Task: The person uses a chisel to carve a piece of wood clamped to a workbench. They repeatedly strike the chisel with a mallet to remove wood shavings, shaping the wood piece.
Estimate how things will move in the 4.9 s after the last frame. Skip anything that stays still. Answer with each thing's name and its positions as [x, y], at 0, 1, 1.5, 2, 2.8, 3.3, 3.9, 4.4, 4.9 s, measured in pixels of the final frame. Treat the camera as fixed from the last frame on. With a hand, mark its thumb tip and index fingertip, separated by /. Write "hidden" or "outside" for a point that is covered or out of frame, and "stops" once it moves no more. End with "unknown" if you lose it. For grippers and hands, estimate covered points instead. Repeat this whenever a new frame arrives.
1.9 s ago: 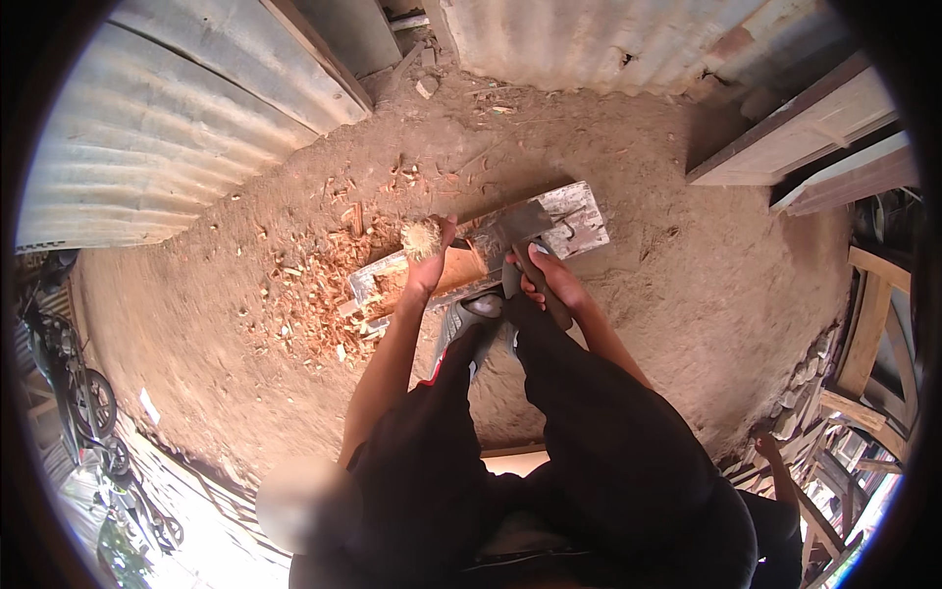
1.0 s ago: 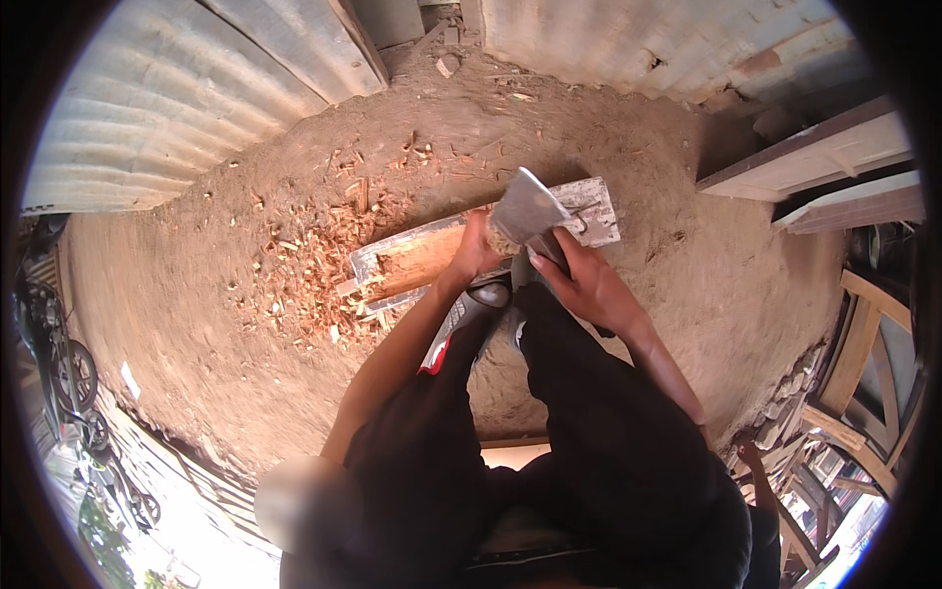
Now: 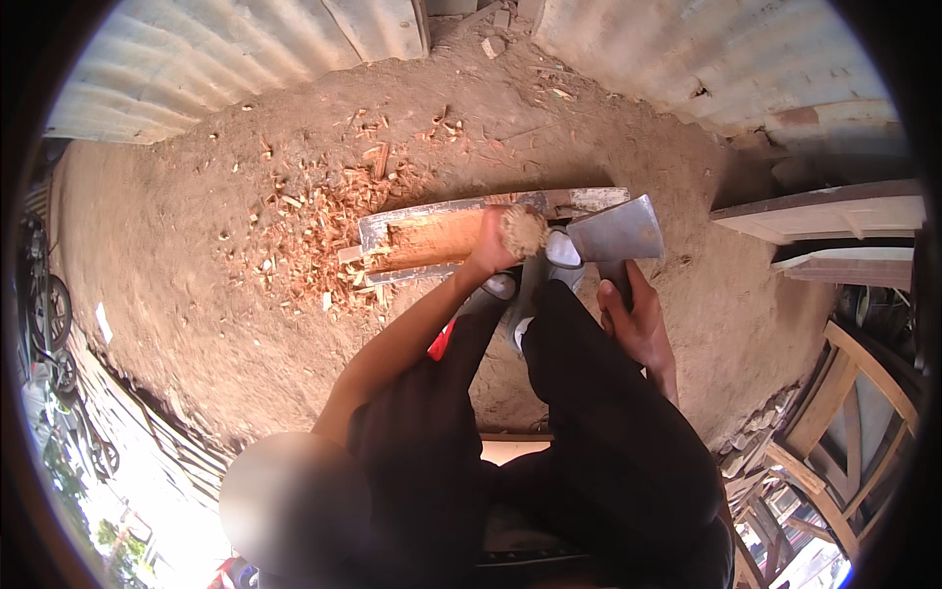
chisel with frayed wooden handle: [521, 231] [543, 241] [484, 249] [460, 258] [490, 213] [490, 210] [488, 217] [496, 216] [497, 217]
steel hatchet with dark handle: [612, 250] [600, 237] [596, 246] [587, 242] [604, 216] [557, 200] [559, 192] [550, 211] [578, 200]
left hand: [539, 243]/[532, 224] [550, 249]/[549, 238] [484, 252]/[484, 232] [484, 246]/[474, 244] [488, 214]/[485, 198] [493, 212]/[487, 200] [488, 221]/[484, 202] [492, 225]/[491, 206] [492, 225]/[491, 199]
right hand: [605, 285]/[604, 273] [593, 267]/[585, 270] [593, 272]/[588, 281] [584, 263]/[574, 268] [595, 239]/[584, 235] [541, 235]/[542, 233] [546, 221]/[543, 222] [544, 237]/[550, 246] [561, 217]/[560, 228]

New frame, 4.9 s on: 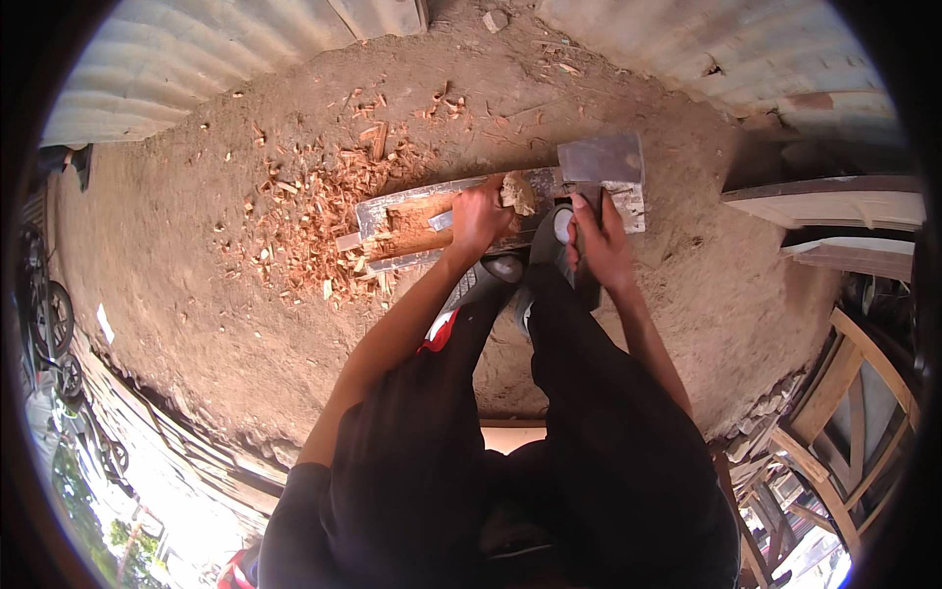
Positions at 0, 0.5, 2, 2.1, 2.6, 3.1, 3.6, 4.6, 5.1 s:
chisel with frayed wooden handle: [508, 197] [507, 201] [521, 206] [523, 205] [517, 203] [522, 209] [513, 204] [526, 211] [518, 201]
steel hatchet with dark handle: [595, 181] [567, 195] [591, 197] [595, 196] [576, 206] [601, 202] [574, 208] [602, 192] [622, 184]
left hand: [503, 206]/[501, 178] [506, 209]/[506, 180] [518, 215]/[514, 200] [519, 214]/[514, 200] [517, 212]/[507, 206] [521, 216]/[512, 208] [513, 218]/[503, 207] [523, 221]/[520, 199] [513, 214]/[512, 184]
right hand: [577, 198]/[576, 210] [563, 217]/[567, 223] [582, 216]/[573, 217] [585, 215]/[576, 215] [569, 243]/[573, 228] [576, 232]/[576, 231] [570, 228]/[567, 227] [594, 216]/[582, 214] [614, 207]/[599, 203]

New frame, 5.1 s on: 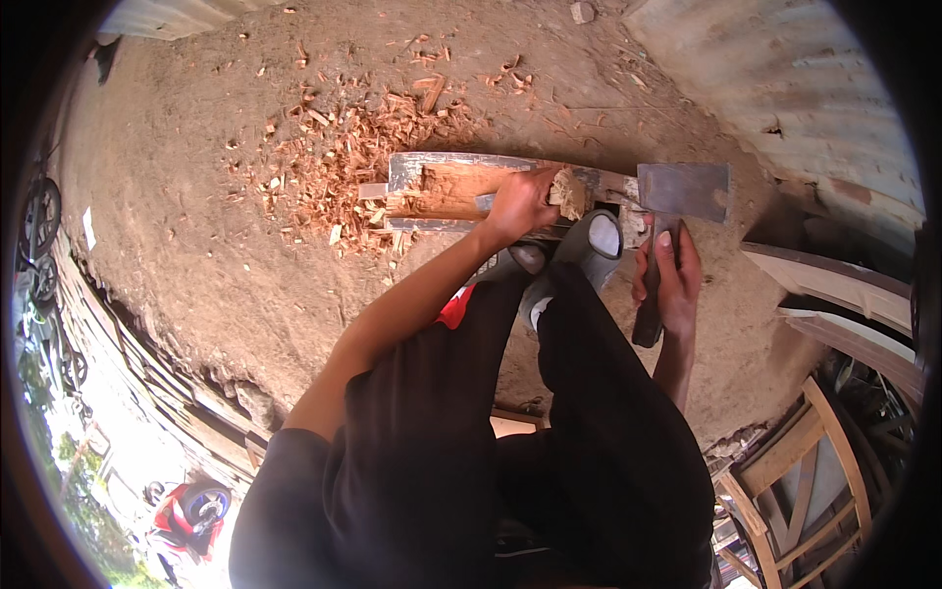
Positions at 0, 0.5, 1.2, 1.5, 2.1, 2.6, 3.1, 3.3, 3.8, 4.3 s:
chisel with frayed wooden handle: [559, 194] [559, 197] [555, 201] [553, 202] [553, 205] [555, 206] [553, 211] [556, 209] [548, 200] [516, 213]
steel hatchet with dark handle: [676, 212] [651, 214] [617, 212] [616, 214] [618, 217] [649, 220] [618, 216] [629, 226] [632, 220] [584, 206]
left hand: [551, 206]/[558, 176] [554, 207]/[552, 186] [553, 208]/[550, 190] [554, 209]/[550, 193] [553, 212]/[550, 196] [553, 214]/[546, 199] [550, 219]/[546, 203] [550, 218]/[546, 201] [543, 210]/[539, 193] [518, 222]/[521, 196]
right hand: [664, 231]/[647, 222] [618, 231]/[612, 226] [610, 236]/[608, 233] [608, 238]/[606, 239] [612, 236]/[609, 234] [625, 235]/[619, 234] [611, 240]/[609, 240] [610, 240]/[606, 241] [605, 235]/[602, 237] [578, 231]/[580, 230]

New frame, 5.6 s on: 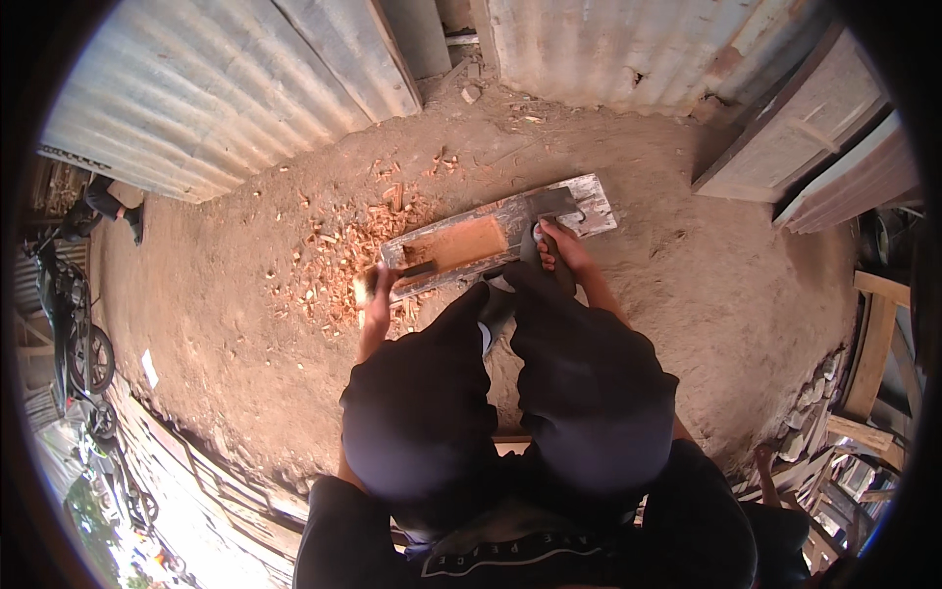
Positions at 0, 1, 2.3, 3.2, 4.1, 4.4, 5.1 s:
chisel with frayed wooden handle: [383, 280] [390, 277] [421, 266] [383, 273] [399, 265] [370, 291] [357, 290]
left hand: [390, 269]/[397, 273] [395, 253]/[403, 267] [422, 245]/[427, 258] [390, 251]/[394, 268] [397, 246]/[405, 262] [376, 266]/[383, 283] [368, 270]/[373, 286]

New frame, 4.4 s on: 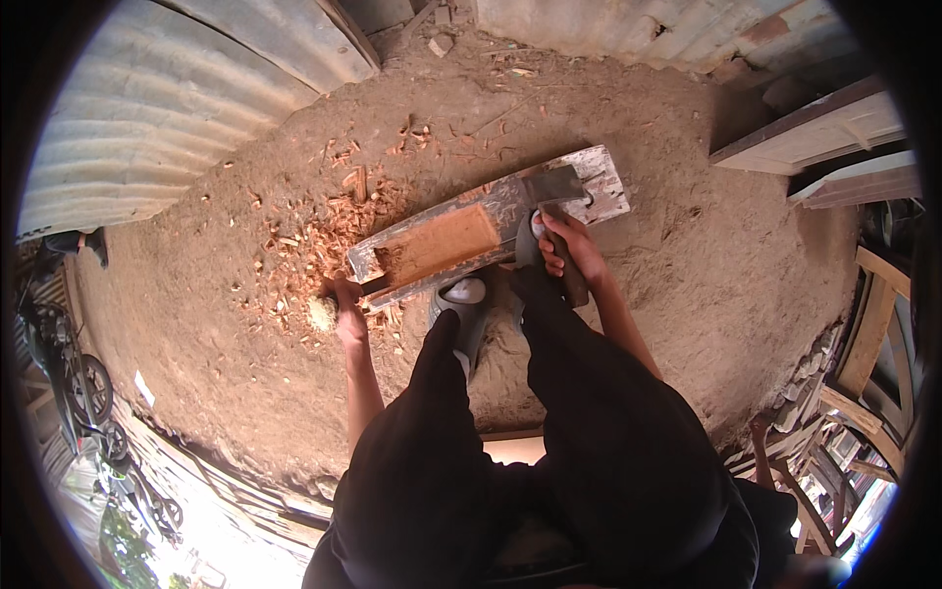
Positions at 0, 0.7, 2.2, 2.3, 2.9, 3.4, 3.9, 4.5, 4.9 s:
chisel with frayed wooden handle: [336, 305] [321, 304] [330, 289] [339, 283] [358, 290] [450, 231] [526, 246] [501, 226] [488, 211]
steel hatchet with dark handle: [552, 200] [552, 200] hidden [552, 201] [552, 201] [547, 198] [553, 202] [577, 199] [556, 205]
left hand: [337, 275]/[348, 292] [328, 278]/[338, 295] [337, 261]/[344, 280] [358, 251]/[364, 267] [384, 258]/[380, 278] [478, 215]/[472, 229] [534, 253]/[533, 238] [497, 234]/[493, 217] [487, 220]/[479, 199]

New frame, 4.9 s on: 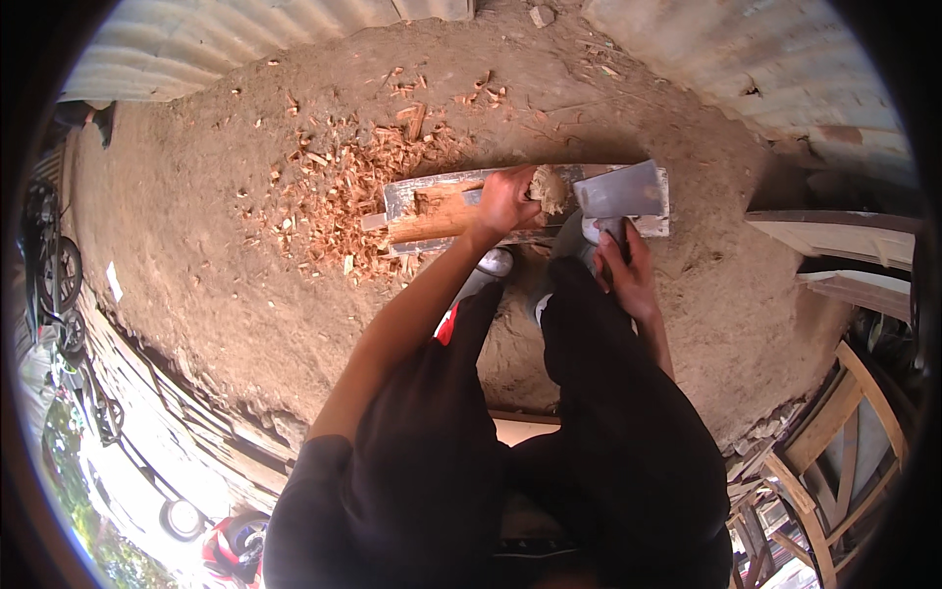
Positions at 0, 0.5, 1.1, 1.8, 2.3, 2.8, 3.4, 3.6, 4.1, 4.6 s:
chisel with frayed wooden handle: [539, 190] [533, 193] [517, 183] [524, 183] [523, 182] [519, 184] [520, 183] [520, 184] [525, 177] [525, 177]
steel hatchet with dark handle: [615, 209] [598, 207] [592, 203] [595, 187] [598, 179] [581, 185] [585, 177] [578, 185] [604, 174] [585, 173]
left hand: [535, 197]/[535, 175] [534, 195]/[528, 179] [530, 187]/[519, 171] [527, 186]/[521, 174] [525, 186]/[523, 173] [522, 188]/[519, 174] stops
right hand: [600, 233]/[595, 230] [590, 235]/[588, 230] [583, 235]/[582, 232] [580, 211]/[578, 208] [584, 205]/[585, 212] [575, 214]/[576, 212] [578, 203]/[573, 200] [567, 212]/[567, 216] [581, 193]/[577, 199] [581, 195]/[573, 193]

